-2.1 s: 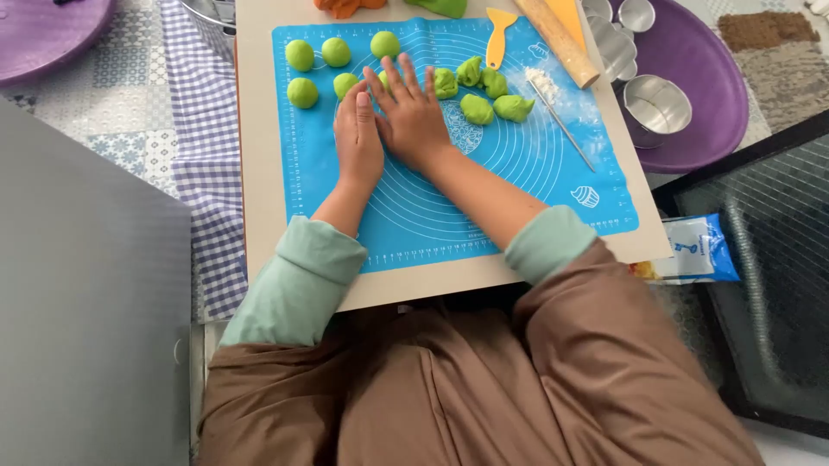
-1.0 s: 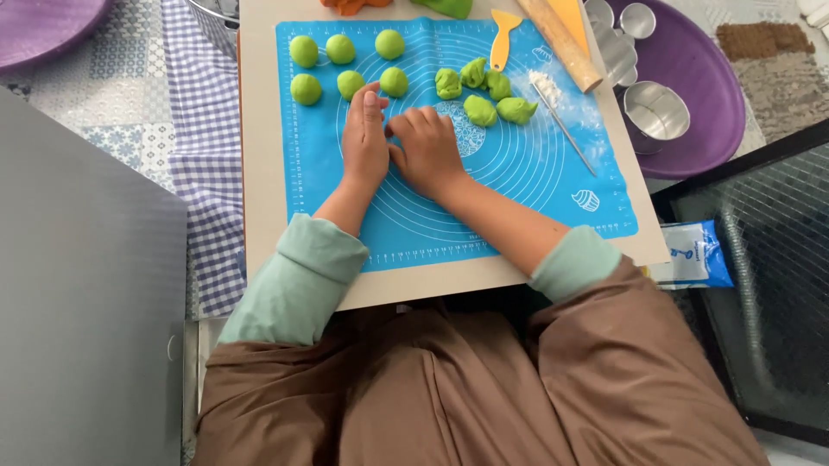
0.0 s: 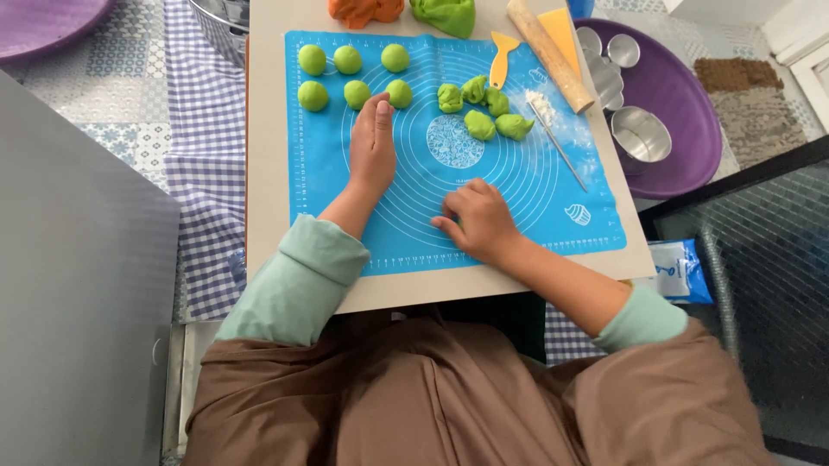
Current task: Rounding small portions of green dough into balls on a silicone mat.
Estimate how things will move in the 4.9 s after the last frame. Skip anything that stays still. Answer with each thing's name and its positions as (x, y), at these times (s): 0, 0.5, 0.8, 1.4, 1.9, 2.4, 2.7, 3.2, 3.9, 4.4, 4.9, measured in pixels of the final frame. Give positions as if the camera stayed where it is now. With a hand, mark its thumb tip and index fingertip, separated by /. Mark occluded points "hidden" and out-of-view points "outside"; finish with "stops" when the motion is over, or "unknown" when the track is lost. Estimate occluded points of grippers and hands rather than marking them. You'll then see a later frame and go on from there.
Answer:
small green dough piece: (462, 223) (461, 224) (459, 225) (457, 227) hidden hidden hidden hidden hidden (443, 225) hidden
left hand: (381, 106)/(389, 94) (377, 106)/(387, 91) (369, 101)/(378, 86) (374, 105)/(380, 89) (373, 104)/(382, 92) (375, 103)/(382, 92) (381, 104)/(385, 95) (397, 113)/(394, 101) (386, 109)/(388, 100) (388, 108)/(388, 97) (367, 101)/(369, 93)
right hand: (433, 222)/(453, 218) (390, 144)/(401, 143) (375, 110)/(384, 117) (426, 231)/(438, 215) (383, 156)/(406, 142) (395, 160)/(401, 147) (431, 218)/(437, 206) (387, 153)/(400, 143) (397, 159)/(403, 150) (407, 228)/(424, 210) (368, 162)/(393, 144)

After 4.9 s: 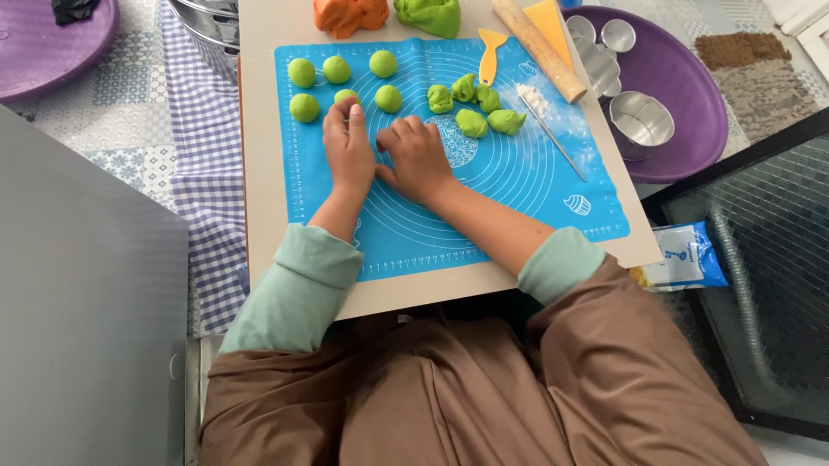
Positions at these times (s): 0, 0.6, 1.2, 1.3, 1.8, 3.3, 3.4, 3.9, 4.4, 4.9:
small green dough piece: hidden hidden (452, 211) hidden hidden hidden hidden (475, 230) hidden hidden
left hand: (354, 109)/(356, 100) (362, 109)/(362, 99) stops
right hand: (361, 168)/(385, 149) (373, 155)/(386, 150) (416, 210)/(431, 194) (398, 200)/(412, 179) (367, 125)/(376, 117) (366, 122)/(384, 119) (375, 123)/(393, 131) (448, 232)/(461, 228) (383, 182)/(402, 180) (369, 135)/(378, 138)

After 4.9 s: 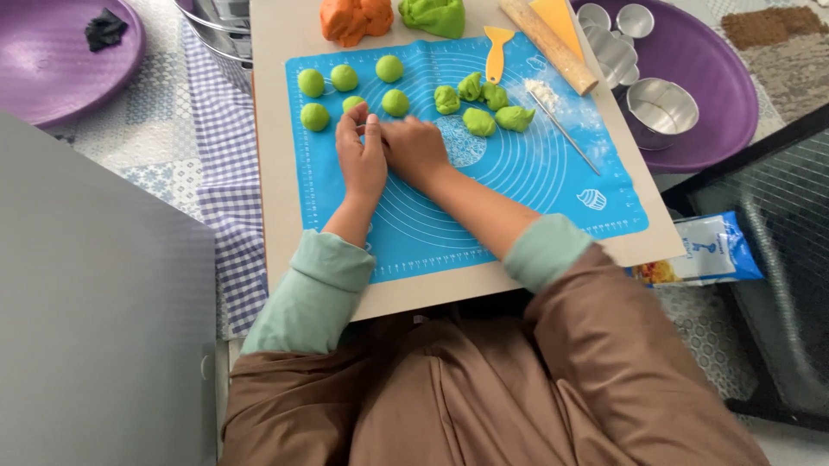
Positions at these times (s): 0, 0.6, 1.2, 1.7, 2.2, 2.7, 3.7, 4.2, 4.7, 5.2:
right hand: (377, 141)/(386, 144) (446, 221)/(461, 214) (385, 146)/(404, 146) (422, 170)/(429, 167) (429, 216)/(450, 210) (382, 140)/(393, 139) (433, 175)/(441, 163) (384, 121)/(403, 106) (471, 212)/(484, 208) (417, 181)/(440, 175)

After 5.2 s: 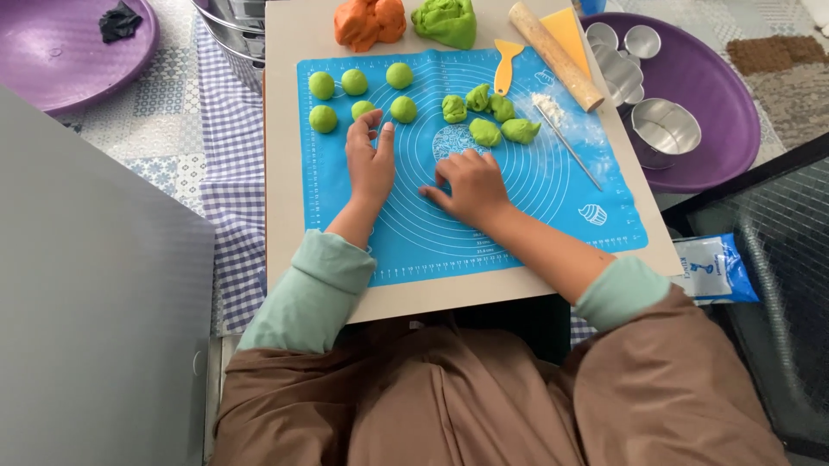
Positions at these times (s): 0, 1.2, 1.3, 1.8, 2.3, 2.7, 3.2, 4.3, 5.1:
left hand: (388, 126)/(382, 113) (389, 125)/(382, 114) (389, 125)/(383, 115) (364, 117)/(359, 107) (376, 123)/(369, 111) (381, 123)/(372, 112) (383, 123)/(375, 112) stops
right hand: (421, 189)/(444, 184) (435, 241)/(450, 224) (418, 233)/(434, 214) (371, 180)/(393, 170) (383, 142)/(406, 142) (456, 201)/(471, 198) (406, 211)/(432, 203) (467, 246)/(493, 240) (388, 139)/(415, 135)

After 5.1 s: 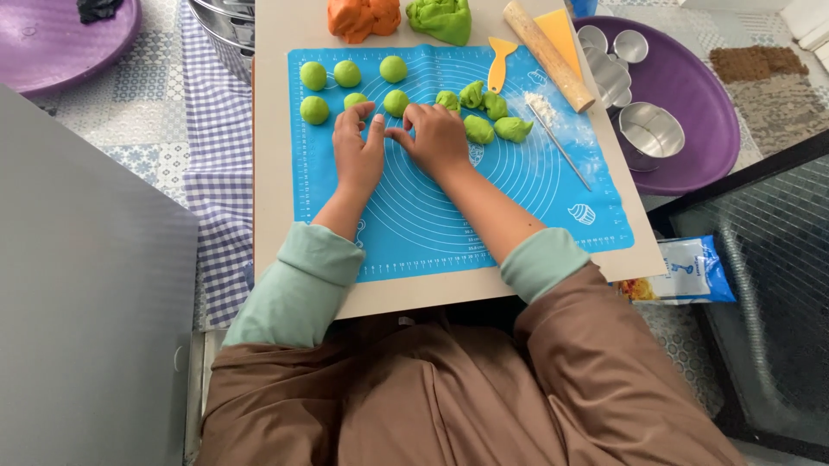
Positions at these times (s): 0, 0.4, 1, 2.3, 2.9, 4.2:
right hand: (382, 131)/(409, 129) (417, 167)/(429, 163) (417, 226)/(443, 211) (465, 241)/(478, 233) (385, 158)/(409, 152) (420, 198)/(443, 179)

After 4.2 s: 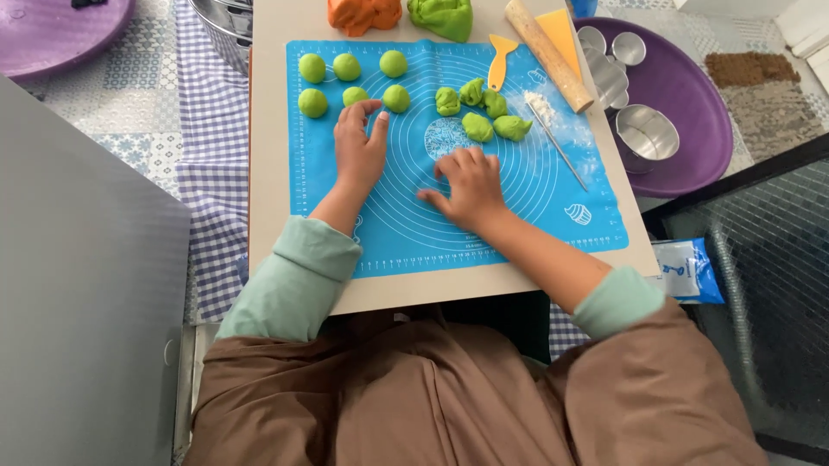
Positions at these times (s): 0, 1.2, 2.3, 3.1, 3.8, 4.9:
right hand: (418, 195)/(442, 177) (441, 221)/(452, 209) (422, 154)/(418, 146) (388, 180)/(402, 172) (380, 149)/(394, 151) (396, 156)/(423, 150)

